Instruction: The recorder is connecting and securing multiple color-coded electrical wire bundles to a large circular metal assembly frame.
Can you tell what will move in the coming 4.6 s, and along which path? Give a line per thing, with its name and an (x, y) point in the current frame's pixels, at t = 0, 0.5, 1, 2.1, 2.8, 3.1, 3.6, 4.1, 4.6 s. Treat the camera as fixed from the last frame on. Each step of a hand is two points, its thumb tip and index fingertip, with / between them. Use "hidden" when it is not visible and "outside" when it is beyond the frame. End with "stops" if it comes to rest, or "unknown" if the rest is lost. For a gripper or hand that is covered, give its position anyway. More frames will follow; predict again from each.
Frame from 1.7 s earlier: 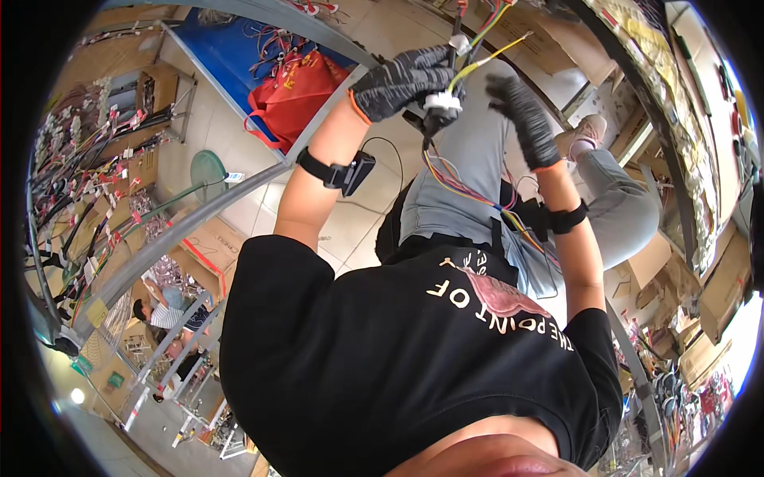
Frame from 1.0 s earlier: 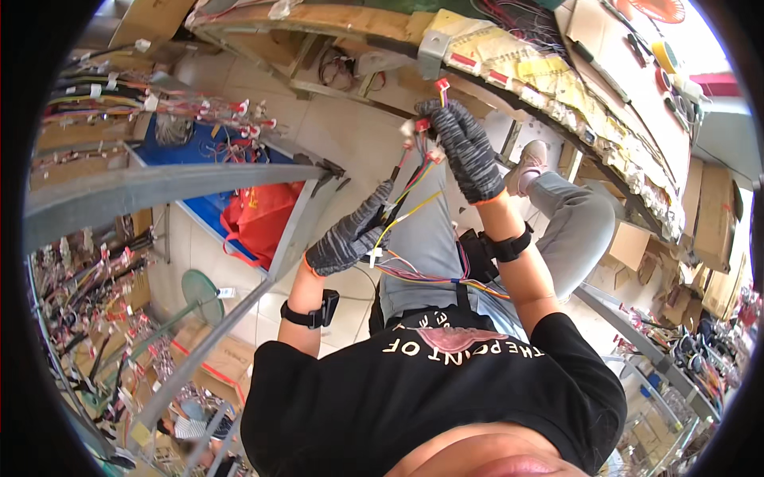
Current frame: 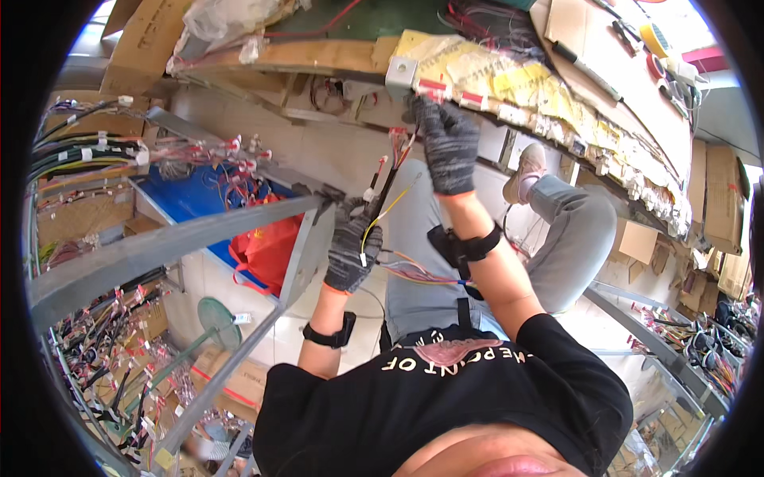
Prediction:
multicolored wire harness: (376, 221) (412, 230) (416, 223) (418, 222) (436, 222) (443, 226) (459, 218) (476, 200) (480, 196)
left hand: (370, 230)/(374, 203) (407, 222)/(417, 198) (416, 217)/(419, 192) (417, 201)/(420, 173) (436, 195)/(447, 173) (442, 206)/(455, 181) (458, 200)/(467, 179) (475, 192)/(477, 181) (478, 195)/(478, 183)
right hand: (423, 107)/(415, 106) (457, 141)/(455, 132) (461, 118)/(468, 121) (503, 132)/(486, 114) (516, 141)/(511, 140) (503, 159)/(502, 149) (512, 175)/(508, 168) (524, 147)/(510, 137) (522, 143)/(508, 138)

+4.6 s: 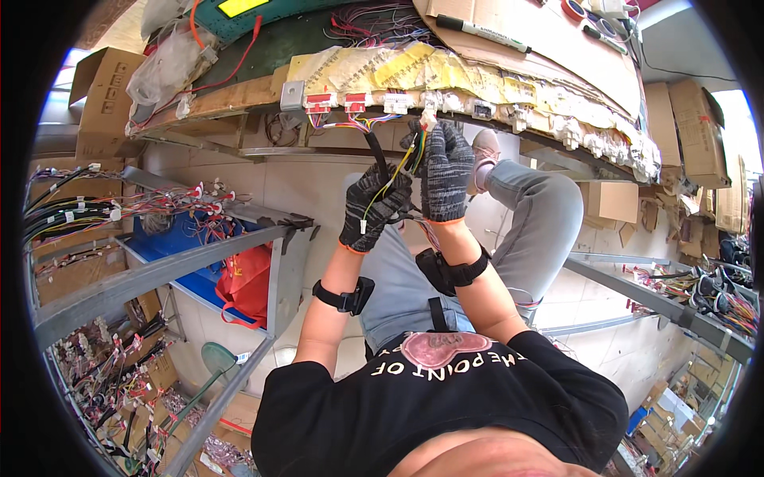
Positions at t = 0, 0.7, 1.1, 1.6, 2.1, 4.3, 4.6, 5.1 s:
multicolored wire harness: (403, 191) (432, 192) (444, 195) (449, 190) (461, 193) (498, 253) (490, 259) (486, 247)
left hand: (404, 191)/(402, 179) (405, 195)/(381, 161) (385, 190)/(377, 170) (357, 108)/(374, 110) (335, 102)/(359, 97) (508, 257)/(510, 246) (516, 258)/(510, 252) (514, 237)/(516, 218)
right hand: (430, 127)/(417, 127) (475, 130)/(456, 134) (478, 128)/(463, 132) (482, 127)/(465, 132) (495, 243)/(500, 222) (471, 282)/(462, 280) (484, 322)/(476, 312) (516, 289)/(527, 274)

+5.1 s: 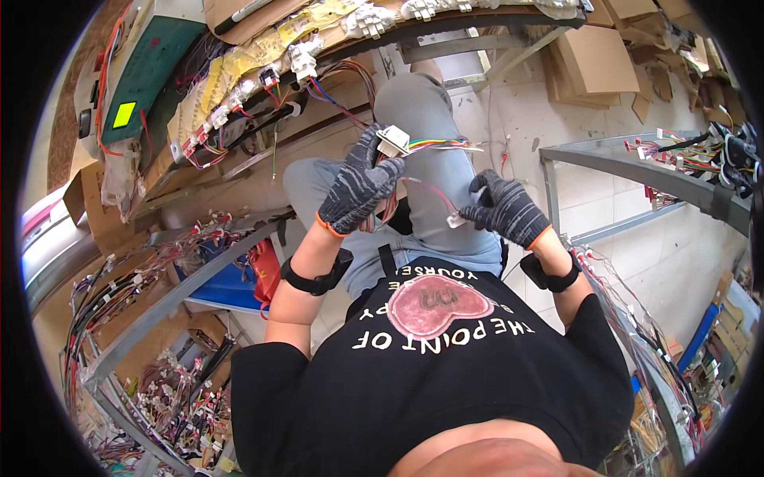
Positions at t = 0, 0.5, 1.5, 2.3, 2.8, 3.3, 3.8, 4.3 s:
multicolored wire harness: (388, 179) (403, 149) (410, 92) (386, 98) (370, 113) (355, 114) (345, 103) (389, 83)
left hand: (400, 159)/(399, 136) (404, 135)/(405, 127) (381, 52)/(414, 57) (403, 91)/(389, 60) (473, 136)/(463, 121) (477, 120)/(471, 110) (500, 98)/(497, 106) (506, 78)/(501, 95)
right hand: (460, 211)/(477, 188) (505, 122)/(510, 104) (457, 49)/(446, 34) (498, 71)/(484, 69) (490, 162)/(496, 145) (492, 73)/(492, 50) (477, 27)/(485, 19) (503, 116)/(505, 125)

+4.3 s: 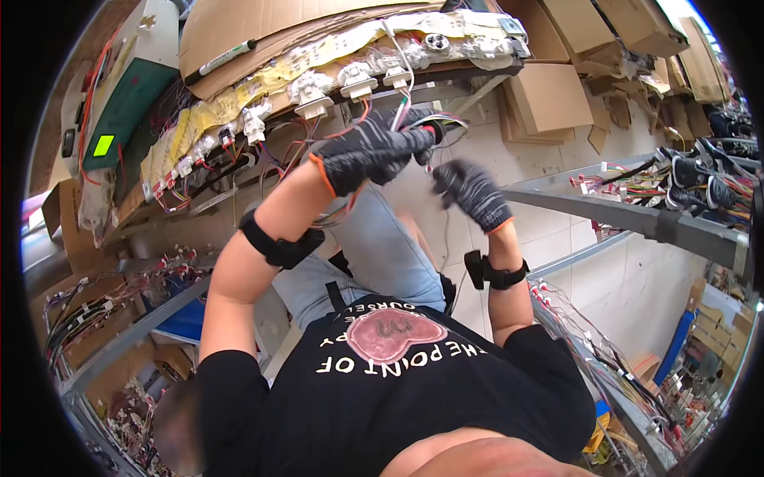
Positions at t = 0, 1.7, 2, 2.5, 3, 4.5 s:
multicolored wire harness: (322, 149) (316, 174) (325, 171) stops
red alligator clip lead: hidden (487, 181) (482, 176) (471, 167) (452, 143) (493, 125)
left hand: (429, 137)/(426, 152) (488, 209)/(501, 204) (477, 209)/(493, 205) (463, 187)/(472, 150) (446, 166)/(460, 149) (449, 163)/(462, 152)
right hand: (432, 170)/(438, 177) (508, 121)/(499, 110) (530, 101)/(516, 94) (525, 74)/(525, 69) (527, 71)/(521, 67) (493, 70)/(479, 76)

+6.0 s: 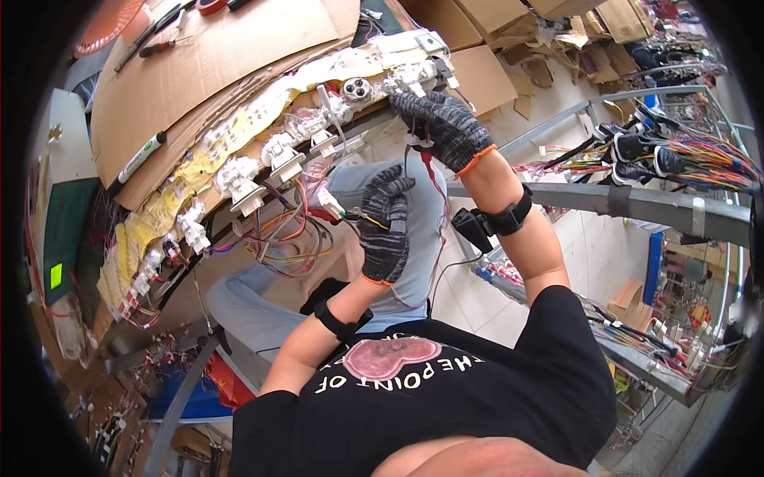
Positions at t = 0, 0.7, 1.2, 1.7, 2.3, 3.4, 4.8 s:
multicolored wire harness: (286, 229) (291, 232) (278, 240) (273, 244) (281, 234) (274, 231) (265, 234)
left hand: (398, 202)/(407, 184) (419, 221)/(424, 213) (391, 228)/(408, 230) (348, 238)/(375, 238) (365, 187)/(361, 169) (412, 180)/(403, 151) (188, 244)/(190, 248)
right hand: (402, 131)/(396, 110) (416, 114)/(412, 101) (324, 93)/(338, 74) (343, 100)/(338, 92) (365, 130)/(353, 138) (396, 101)/(381, 64) (380, 62)/(380, 48)

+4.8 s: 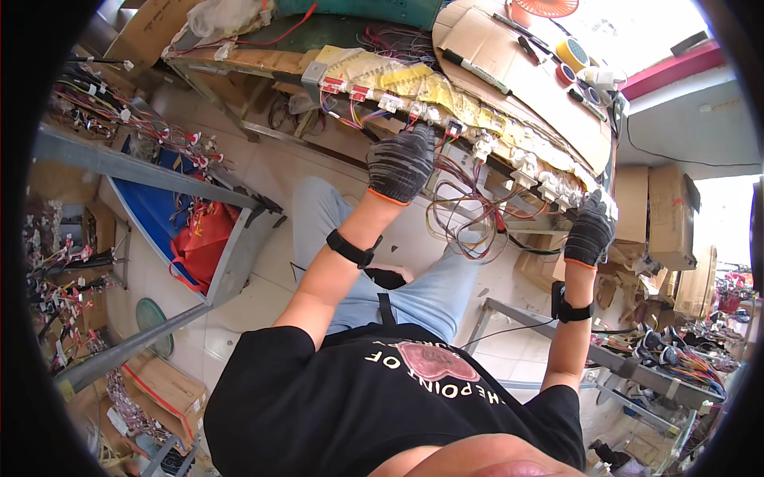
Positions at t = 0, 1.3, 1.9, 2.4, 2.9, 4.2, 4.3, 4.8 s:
multicolored wire harness: (463, 200) (462, 180) (465, 183) (475, 192) stops
left hand: (428, 139)/(420, 142) (368, 119)/(377, 119) (376, 121)/(382, 117) (370, 119)/(378, 117) (380, 119)/(381, 114) (387, 124)/(387, 112) (386, 125)/(387, 115) (375, 119)/(382, 112)
right hand: (596, 199)/(599, 193) (434, 234)/(437, 216) (393, 202)/(388, 188) (407, 202)/(402, 188) (396, 187)/(389, 176) (403, 177)/(395, 166) stops

